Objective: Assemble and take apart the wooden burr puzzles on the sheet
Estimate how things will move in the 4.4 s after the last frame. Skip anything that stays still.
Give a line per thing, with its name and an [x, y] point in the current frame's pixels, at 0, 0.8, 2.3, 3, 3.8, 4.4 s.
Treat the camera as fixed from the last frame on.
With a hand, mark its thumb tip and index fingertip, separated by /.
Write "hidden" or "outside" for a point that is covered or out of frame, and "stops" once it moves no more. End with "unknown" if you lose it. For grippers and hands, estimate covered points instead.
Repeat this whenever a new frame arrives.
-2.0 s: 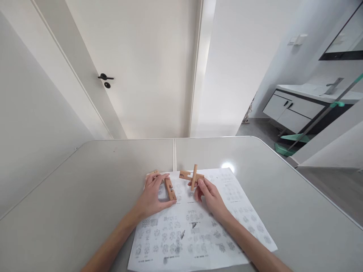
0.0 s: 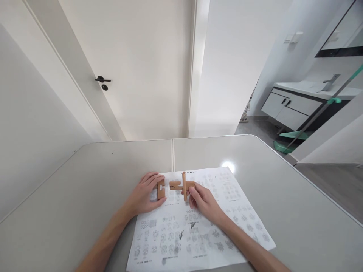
cross of two interlocked wooden slats: [183, 186] [184, 199] [183, 201] [189, 194] [189, 193] [193, 195]
left hand: [163, 196]/[167, 179] [174, 197]/[172, 203] [170, 192]/[168, 203] [174, 191]/[169, 204] [174, 192]/[170, 204] [179, 199]/[176, 210]
right hand: [190, 187]/[187, 197] [182, 201]/[182, 193] [189, 202]/[178, 195] [195, 193]/[186, 191] [194, 190]/[187, 187] [196, 187]/[192, 189]

